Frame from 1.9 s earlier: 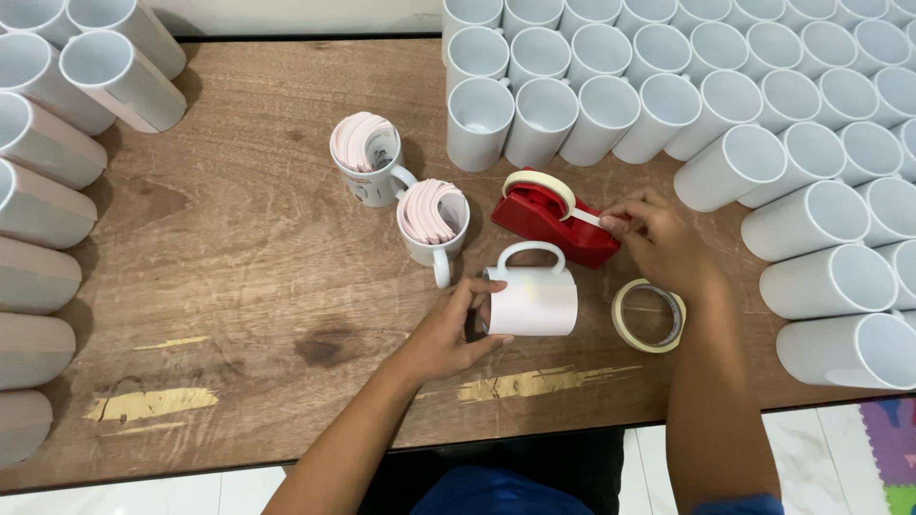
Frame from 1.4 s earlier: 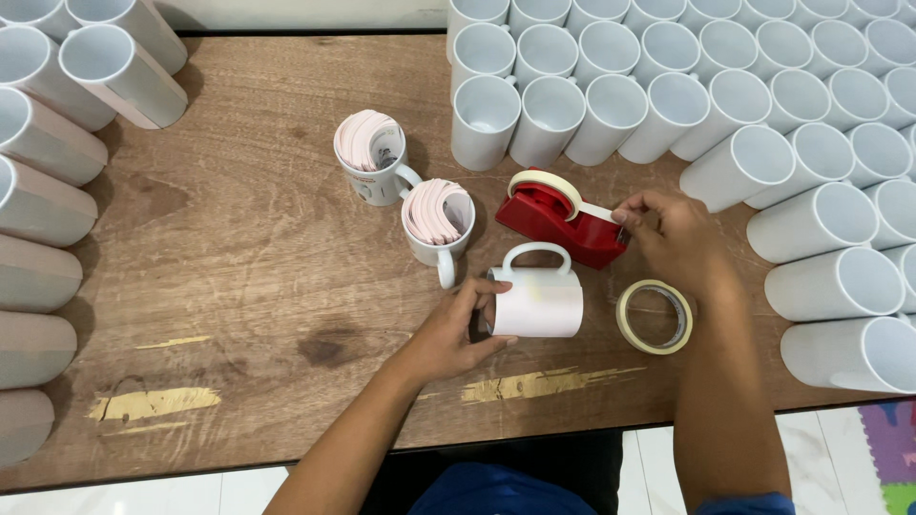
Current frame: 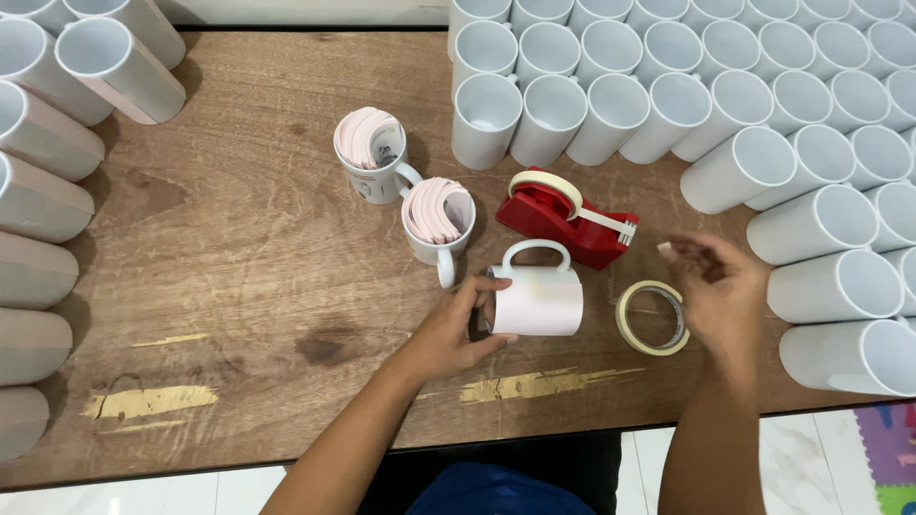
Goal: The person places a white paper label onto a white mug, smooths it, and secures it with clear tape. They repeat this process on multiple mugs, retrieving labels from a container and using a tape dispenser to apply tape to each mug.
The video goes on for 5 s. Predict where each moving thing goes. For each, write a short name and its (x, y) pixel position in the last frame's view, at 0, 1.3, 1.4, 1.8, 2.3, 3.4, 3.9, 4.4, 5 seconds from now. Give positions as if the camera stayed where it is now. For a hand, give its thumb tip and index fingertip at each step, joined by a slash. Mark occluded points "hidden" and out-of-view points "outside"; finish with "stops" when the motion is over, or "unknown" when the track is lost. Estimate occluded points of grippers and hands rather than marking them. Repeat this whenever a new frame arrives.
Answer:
small piece of tape: (664, 249) (539, 330) (540, 331) (541, 329) (540, 326) hidden hidden hidden hidden
left hand: (514, 339)/(507, 287) (518, 332)/(508, 280) (519, 333)/(507, 280) (520, 334)/(506, 279) (516, 334)/(506, 279) (515, 330)/(501, 272) (511, 324)/(502, 264) (515, 330)/(505, 264) (521, 335)/(500, 272)
right hand: (662, 252)/(667, 237) (543, 333)/(576, 329) (544, 335)/(576, 327) (544, 333)/(570, 310) (542, 330)/(576, 312) (531, 323)/(575, 291) (534, 319)/(567, 304) (536, 330)/(569, 307) (546, 326)/(572, 308)

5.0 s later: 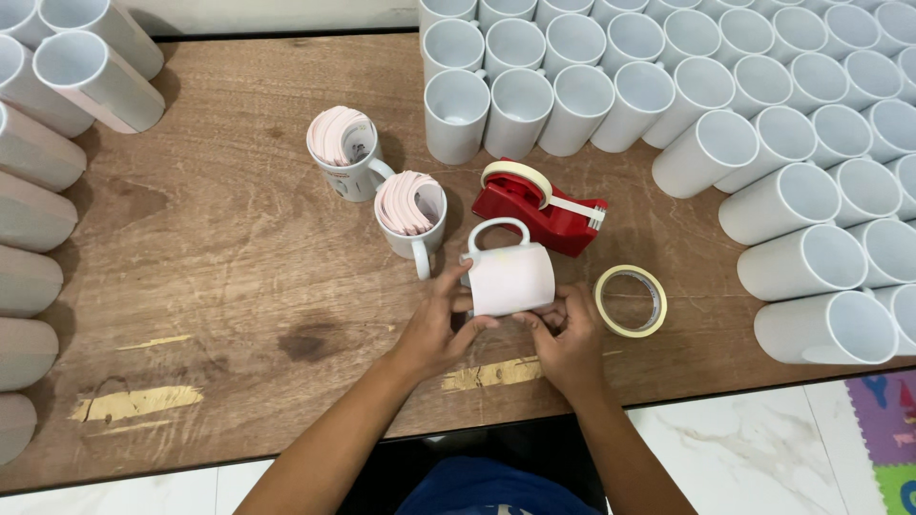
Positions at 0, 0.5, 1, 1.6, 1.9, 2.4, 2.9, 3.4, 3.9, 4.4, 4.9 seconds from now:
white ceramic mug: (510, 276) (531, 301) (553, 302) (517, 309) (512, 309) (507, 309) (499, 311) (498, 312) (495, 300) (499, 305) (501, 308)
white paper label: hidden hidden hidden hidden hidden hidden (354, 135) (400, 97) (492, 291) (495, 291) (502, 305)
left hand: (495, 321)/(472, 261) (498, 340)/(461, 302) (530, 357)/(532, 349) (493, 321)/(488, 291) (489, 311)/(480, 298) (479, 301)/(473, 298) (475, 294)/(465, 296) (475, 294)/(465, 296) (465, 291)/(461, 274) (484, 303)/(483, 274) (487, 316)/(478, 278)
right hand: (523, 313)/(547, 295) (541, 357)/(581, 320) (568, 338)/(595, 314) (547, 268)/(559, 248) (428, 158)/(423, 147) (358, 136)/(354, 112) (358, 114)/(358, 115) (436, 73)/(436, 60) (489, 319)/(489, 312) (498, 326)/(486, 321) (517, 326)/(528, 283)

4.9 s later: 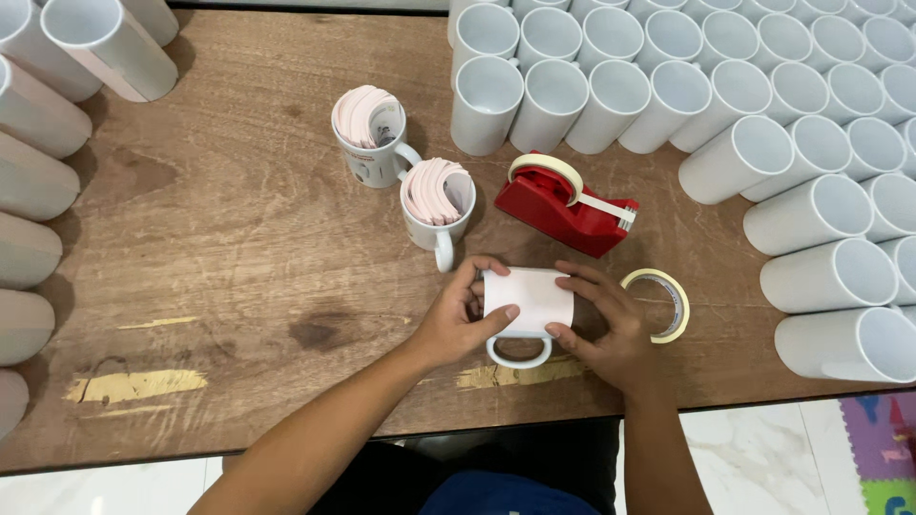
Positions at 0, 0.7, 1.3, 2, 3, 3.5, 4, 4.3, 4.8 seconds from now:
left hand: (511, 313)/(503, 273) (505, 339)/(499, 282) (504, 340)/(496, 281) (506, 340)/(498, 280) (506, 342)/(497, 280) (507, 335)/(500, 273) (508, 336)/(499, 276) stops
right hand: (544, 325)/(558, 281) (544, 336)/(557, 286) (546, 333)/(558, 285) (546, 332)/(559, 284) (548, 332)/(560, 284) (549, 329)/(559, 281) (548, 329)/(559, 282) (548, 334)/(559, 284) (643, 231)/(649, 219)

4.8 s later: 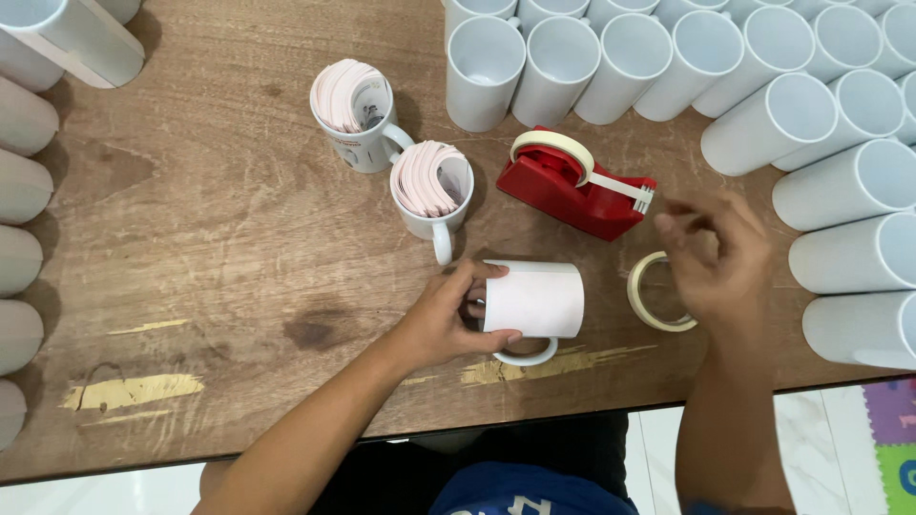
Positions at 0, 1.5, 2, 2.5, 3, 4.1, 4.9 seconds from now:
small piece of tape: hidden (655, 205) (670, 220) (549, 267) (536, 270) hidden hidden
right hand: (662, 218)/(669, 203) (656, 211)/(676, 185) (658, 223)/(665, 205) (549, 268)/(545, 259) (528, 280)/(533, 263) (526, 261)/(539, 235) (546, 289)/(551, 236)

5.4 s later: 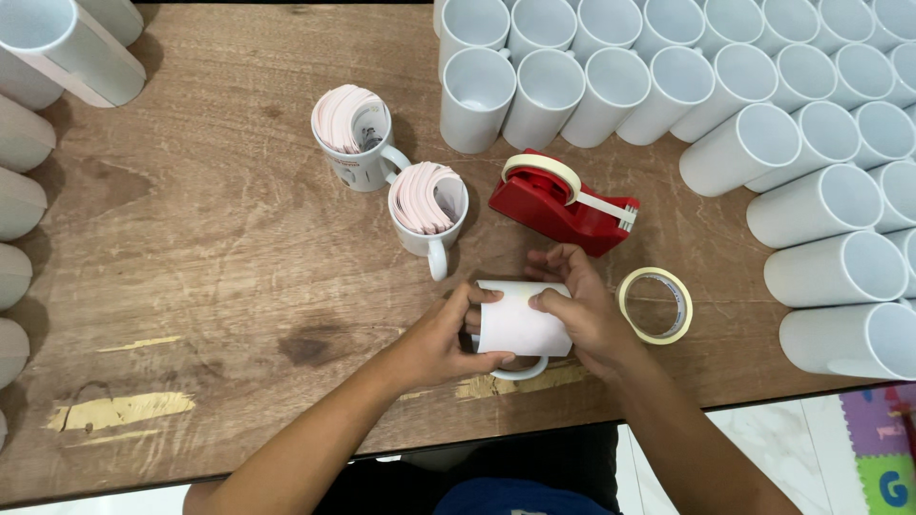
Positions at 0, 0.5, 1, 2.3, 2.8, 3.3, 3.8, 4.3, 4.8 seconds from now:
small piece of tape: hidden hidden (616, 212) (641, 221) (652, 287) (541, 361) (525, 353) (526, 348) hidden
left hand: (507, 361)/(501, 302) (502, 362)/(495, 304) (505, 364)/(491, 307) (505, 361)/(493, 300) (503, 353)/(493, 284) (507, 350)/(489, 289) (505, 354)/(491, 297) stops
right hand: (534, 305)/(544, 257) (600, 269)/(615, 244) (625, 204)/(610, 205) (640, 227)/(646, 201) (647, 290)/(655, 279) (542, 365)/(584, 367) (529, 353)/(574, 366) (528, 349)/(570, 364) (527, 349)/(565, 361)

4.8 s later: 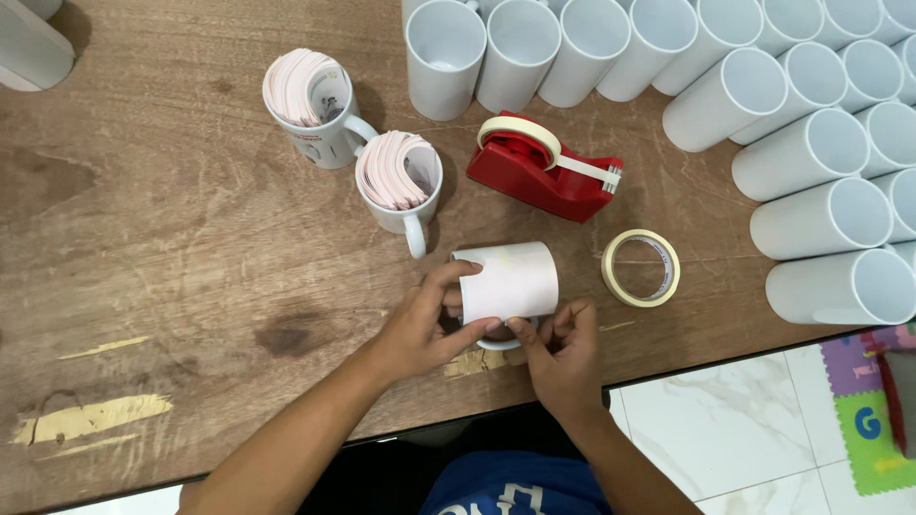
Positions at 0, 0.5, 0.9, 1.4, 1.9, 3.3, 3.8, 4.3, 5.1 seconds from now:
white ceramic mug: (507, 285) (506, 283) (506, 282) (510, 285) (518, 315) (51, 260) outside outside outside
white paper label: (508, 288) (507, 285) (507, 285) (512, 286) (539, 325) (84, 307) hidden hidden outside
left hand: (492, 328)/(475, 272) (483, 321)/(472, 268) (481, 316)/(471, 271) (484, 320)/(470, 290) (505, 351)/(478, 339) (79, 303)/(36, 278) outside outside (45, 203)/(52, 198)
right hand: (516, 321)/(555, 330) (501, 317)/(553, 273) (507, 326)/(552, 290) (510, 329)/(553, 277) (575, 350)/(584, 281) (119, 294)/(109, 290) outside outside (22, 208)/(7, 178)

